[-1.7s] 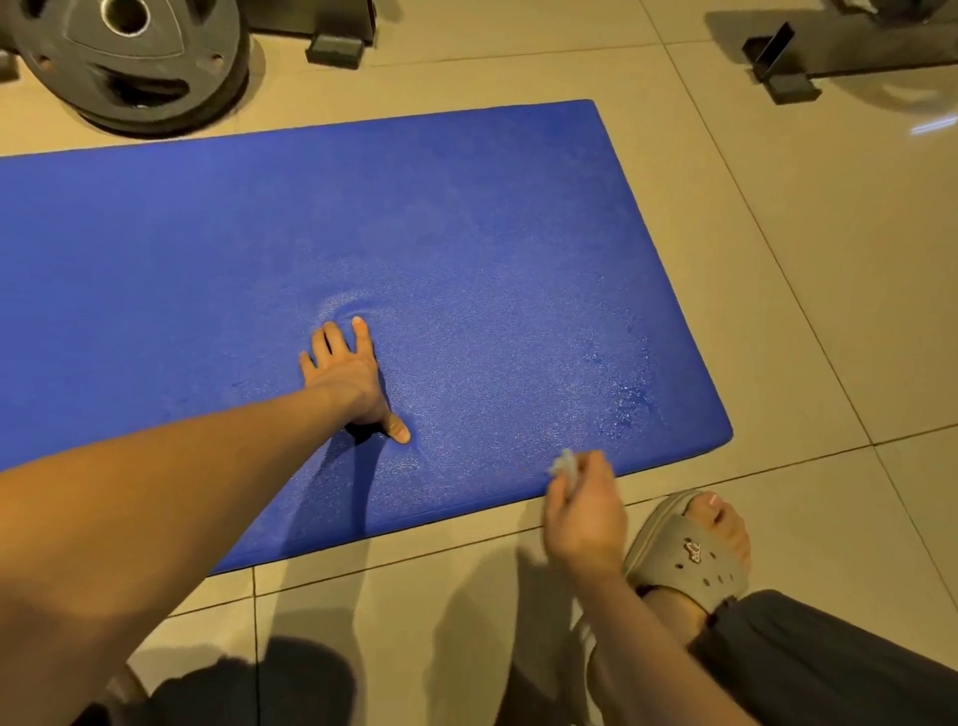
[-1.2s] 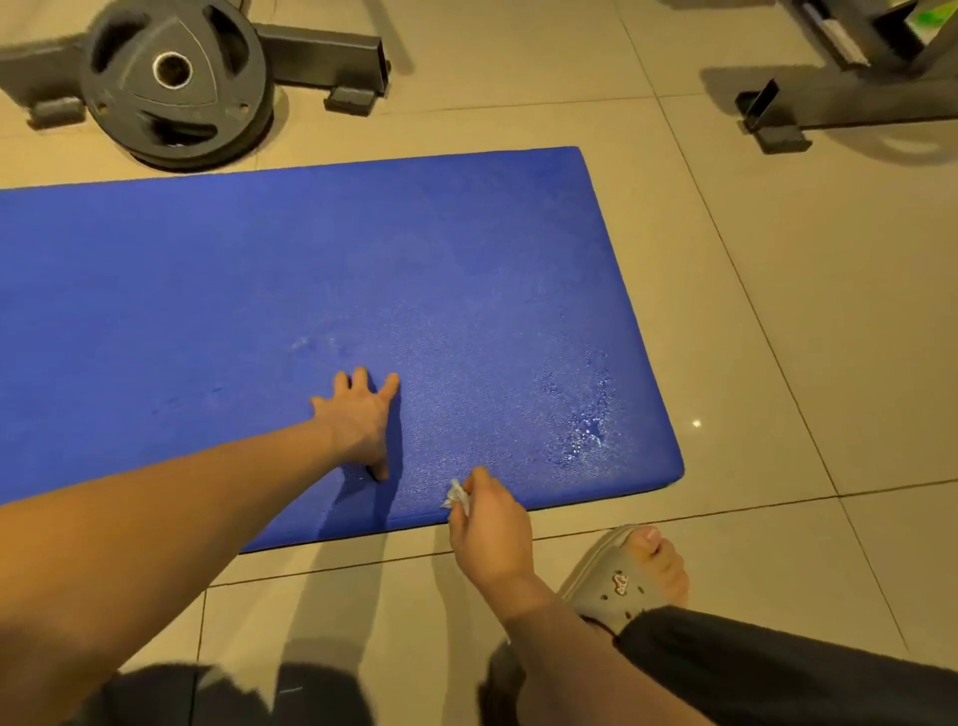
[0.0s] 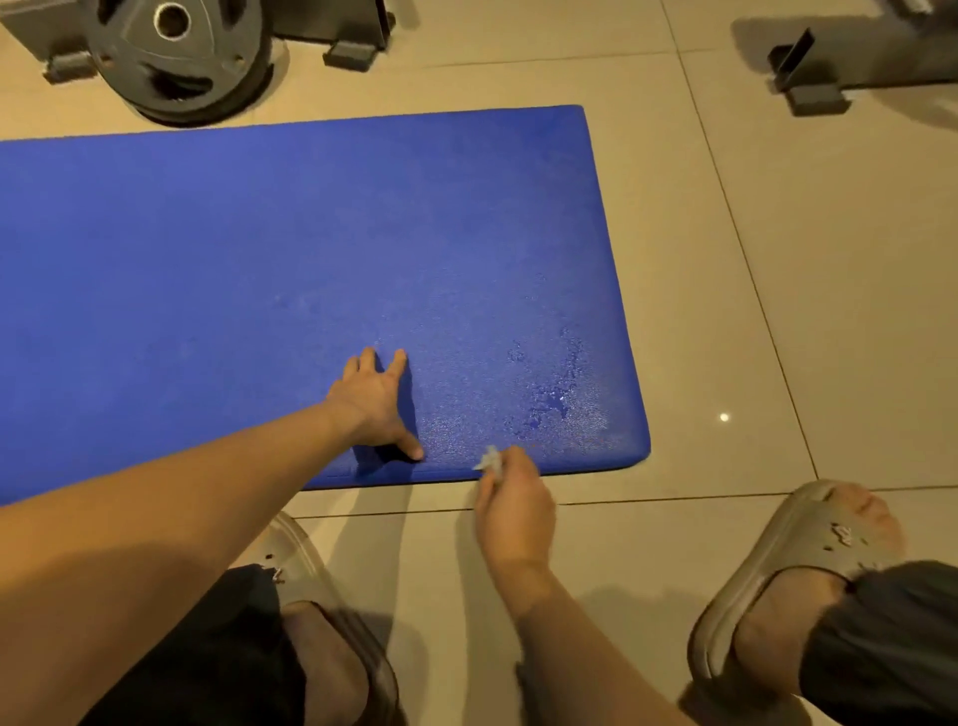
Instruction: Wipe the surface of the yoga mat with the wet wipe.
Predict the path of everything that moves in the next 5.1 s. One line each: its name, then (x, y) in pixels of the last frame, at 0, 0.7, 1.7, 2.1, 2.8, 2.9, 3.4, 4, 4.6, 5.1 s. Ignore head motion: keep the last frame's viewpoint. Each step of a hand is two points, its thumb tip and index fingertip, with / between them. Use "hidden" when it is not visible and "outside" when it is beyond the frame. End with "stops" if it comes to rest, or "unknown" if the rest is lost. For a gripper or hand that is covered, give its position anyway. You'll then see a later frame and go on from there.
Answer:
crumpled white wet wipe: (489, 463) (483, 474) (659, 448) (638, 358) (634, 367) (646, 412) (627, 340) (620, 308) (598, 281) (585, 253)
left hand: (420, 460)/(398, 346) (450, 485)/(441, 351) (452, 484)/(442, 349) (453, 485)/(444, 350) (475, 417)/(455, 299) (477, 413)/(447, 290) stops
right hand: (492, 462)/(494, 472) (485, 473)/(489, 479) (660, 450)/(660, 461) (636, 362)/(639, 367) (630, 356)/(643, 378) (635, 405)/(654, 423) (623, 332)/(638, 349) (616, 300)/(631, 318) (595, 279)/(605, 290) (594, 255)/(593, 262)

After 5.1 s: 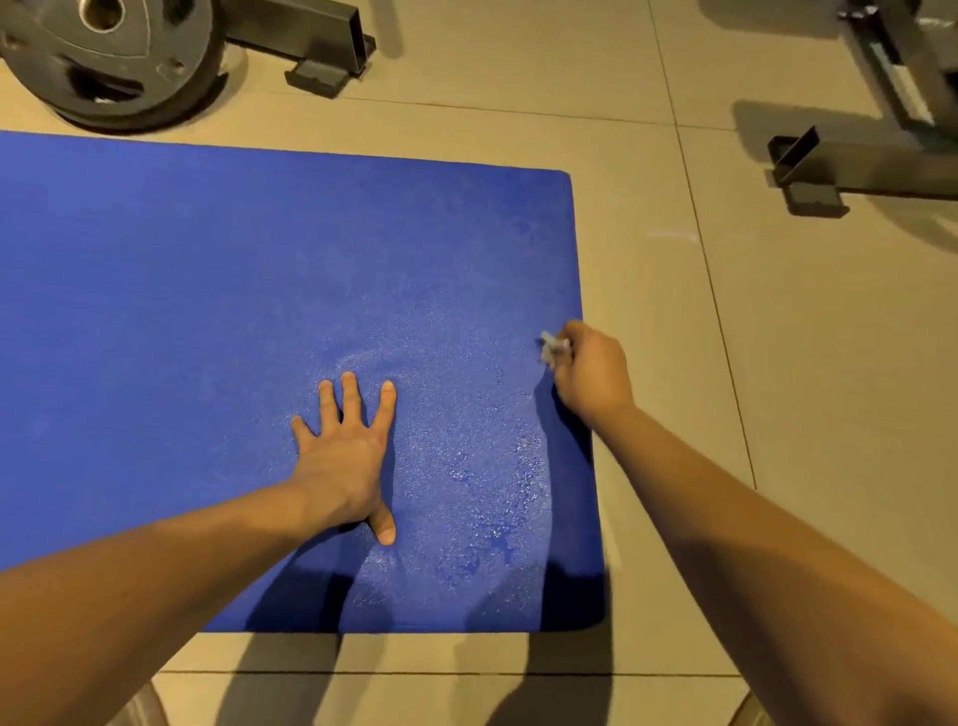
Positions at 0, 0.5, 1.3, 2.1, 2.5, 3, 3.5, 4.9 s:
crumpled white wet wipe: (554, 349) (547, 339) (537, 375) (521, 367) (550, 369) (561, 390) (548, 410) (447, 516)
right hand: (564, 352)/(561, 360) (554, 346)/(550, 350) (537, 417)/(539, 375) (475, 405)/(511, 381) (528, 410)/(562, 377) (545, 433)/(570, 403) (542, 450)/(551, 407) (395, 603)/(434, 533)

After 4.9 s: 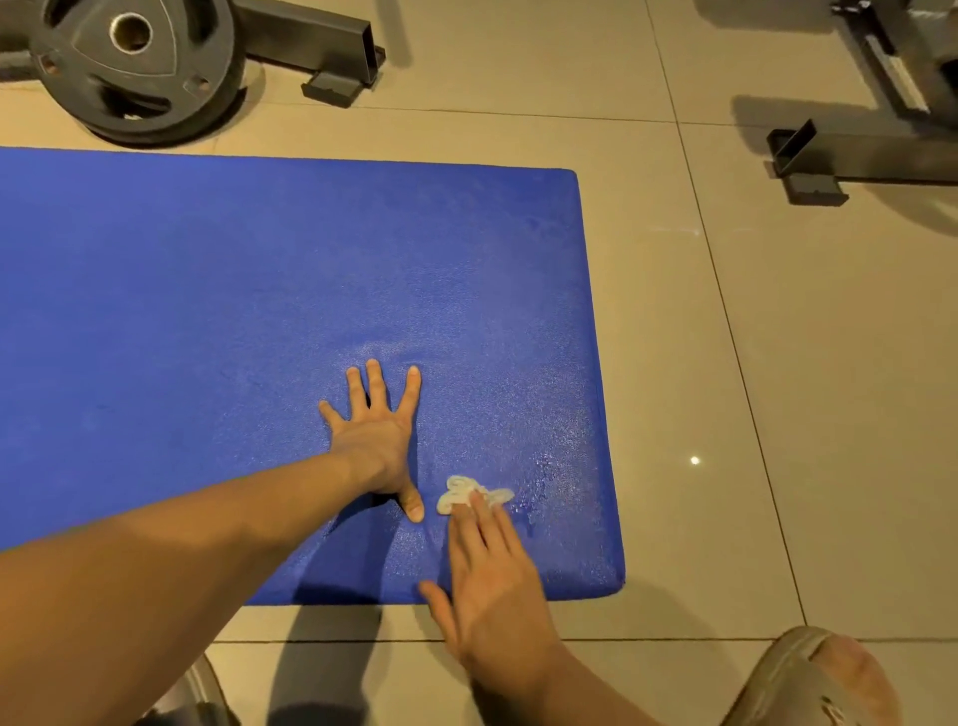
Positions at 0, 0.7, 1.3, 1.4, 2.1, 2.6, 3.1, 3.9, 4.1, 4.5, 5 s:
crumpled white wet wipe: (472, 495) (492, 488) (434, 527) (462, 532) (559, 451) (563, 420) (577, 433) (500, 443) (491, 509) (514, 404) (531, 384)
left hand: (426, 520)/(411, 366) (426, 522)/(411, 367) (430, 519)/(412, 366) (427, 522)/(412, 366) (427, 522)/(412, 366) (429, 522)/(413, 365) (429, 519)/(413, 362) (426, 518)/(412, 363) (426, 519)/(411, 363) (423, 517)/(410, 365) (431, 515)/(378, 389)
right hand: (427, 576)/(460, 512) (479, 545)/(470, 529) (445, 558)/(440, 529) (475, 559)/(472, 533) (574, 458)/(577, 449) (578, 420)/(581, 415) (584, 431)/(592, 428) (511, 452)/(516, 451) (517, 529)/(499, 513) (524, 408)/(531, 411) (541, 378)/(548, 377)

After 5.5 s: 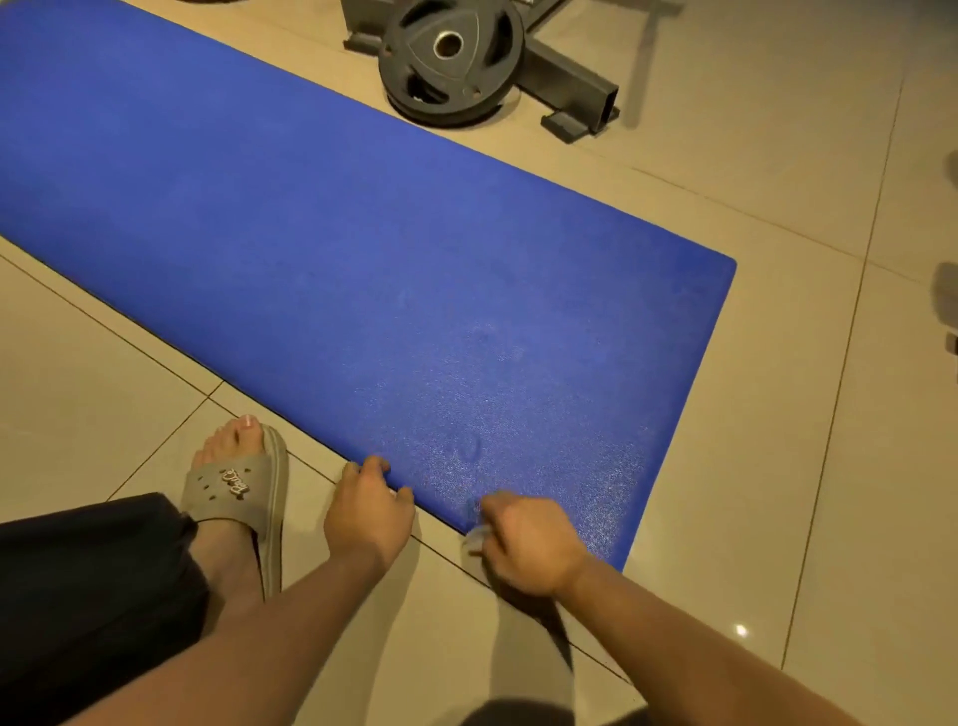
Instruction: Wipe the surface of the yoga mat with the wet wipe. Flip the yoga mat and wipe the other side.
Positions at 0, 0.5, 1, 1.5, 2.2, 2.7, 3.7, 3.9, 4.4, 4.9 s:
blue yoga mat: (332, 247) (308, 256) (300, 242) (188, 152) outside outside hidden outside (228, 238) (95, 186)
crumpled white wet wipe: (476, 536) (522, 483) (596, 459) (803, 335) hidden hidden (852, 394) (885, 332) hidden hidden
left hand: (404, 487)/(387, 469) (428, 484)/(401, 481) (432, 448)/(414, 464) (364, 292)/(335, 307) unknown
right hand: (482, 528)/(490, 522) (524, 487)/(527, 488) (616, 446)/(622, 471) (823, 354)/(793, 316) unknown

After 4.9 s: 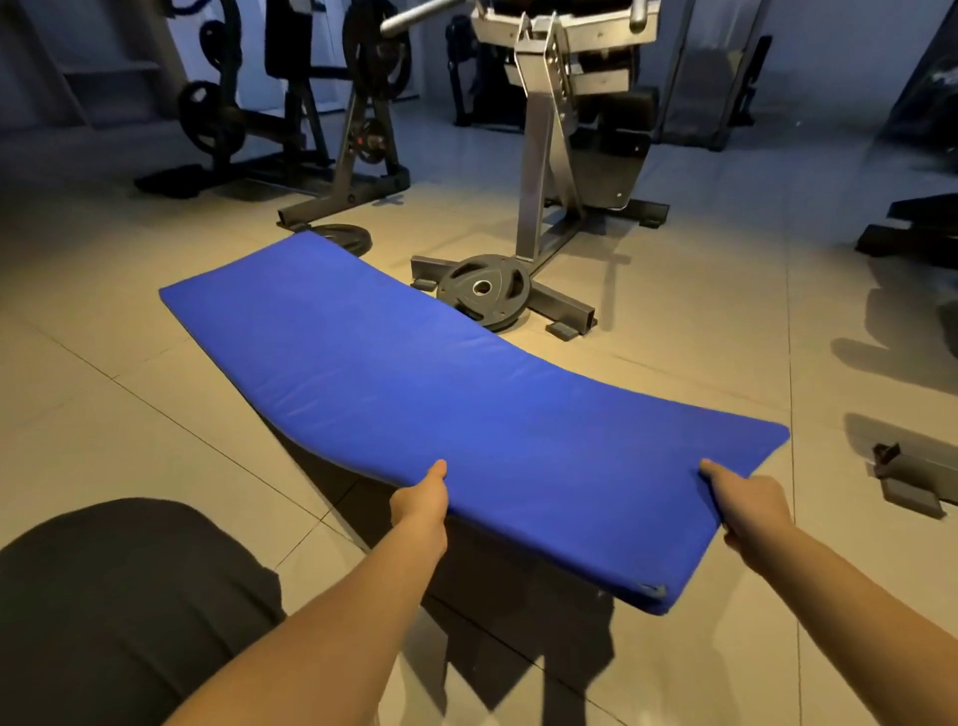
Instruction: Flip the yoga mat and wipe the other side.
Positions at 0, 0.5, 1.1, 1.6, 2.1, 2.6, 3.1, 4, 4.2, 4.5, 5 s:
blue yoga mat: (412, 382) (374, 404) (391, 412) (406, 426) (522, 468) stops
crumpled white wet wipe: hidden hidden hidden hidden hidden hidden (700, 620) (702, 599) (713, 543) (697, 599) (706, 578)
left hand: (445, 464)/(431, 483) (420, 495)/(413, 510) (470, 506)/(468, 521) (478, 555)/(479, 583) (549, 599)/(524, 595) (577, 598)/(567, 586) (570, 603)/(582, 516) (575, 604)/(601, 515) stops
right hand: (704, 463)/(710, 486) (674, 454)/(684, 474) (719, 484)/(719, 498) (709, 510)/(716, 525) (723, 600)/(729, 613) (731, 603)/(748, 605) (705, 629)/(697, 632) (714, 614)/(709, 617) (722, 548)/(720, 554) (699, 602)/(697, 606) (712, 588)/(707, 592)

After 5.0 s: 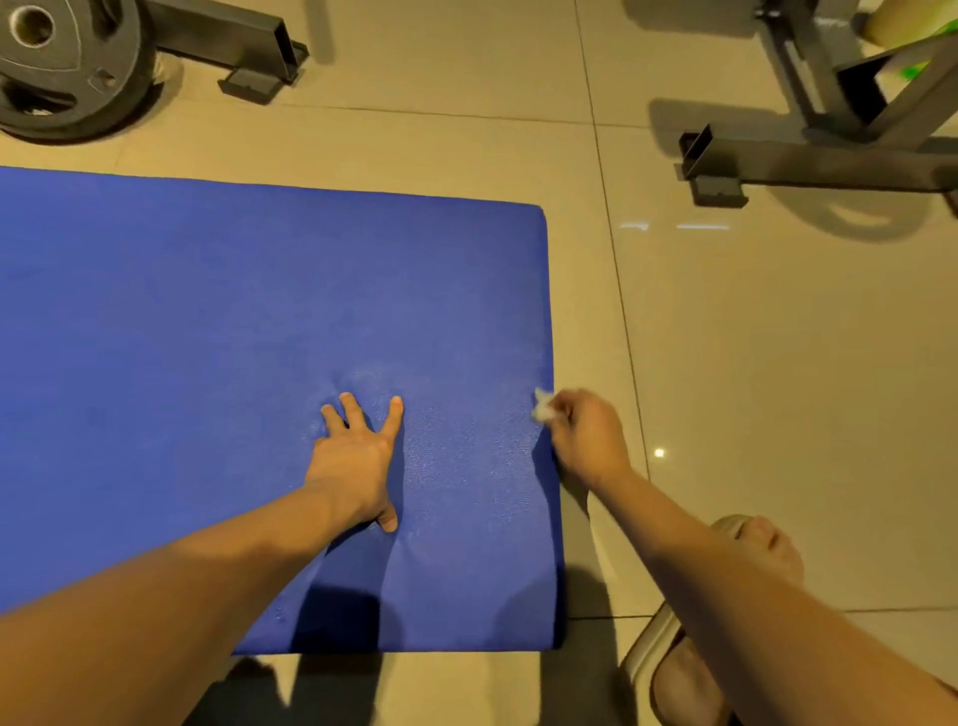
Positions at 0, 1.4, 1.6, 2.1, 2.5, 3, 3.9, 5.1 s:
crumpled white wet wipe: (545, 406) (549, 506) (549, 466) (553, 490) (555, 549) (556, 603) (552, 634) (439, 624)
left hand: (398, 526)/(397, 390) (403, 526)/(396, 388) (403, 527)/(398, 389) (402, 528)/(398, 388) (403, 528)/(398, 388) (403, 530)/(398, 389) (371, 610)/(368, 463) (376, 609)/(369, 457)
right hand: (553, 414)/(549, 423) (542, 502)/(554, 508) (547, 471)/(550, 473) (559, 488)/(560, 486) (552, 543)/(561, 547) (553, 606)/(559, 594) (549, 628)/(551, 642) (442, 623)/(434, 632)

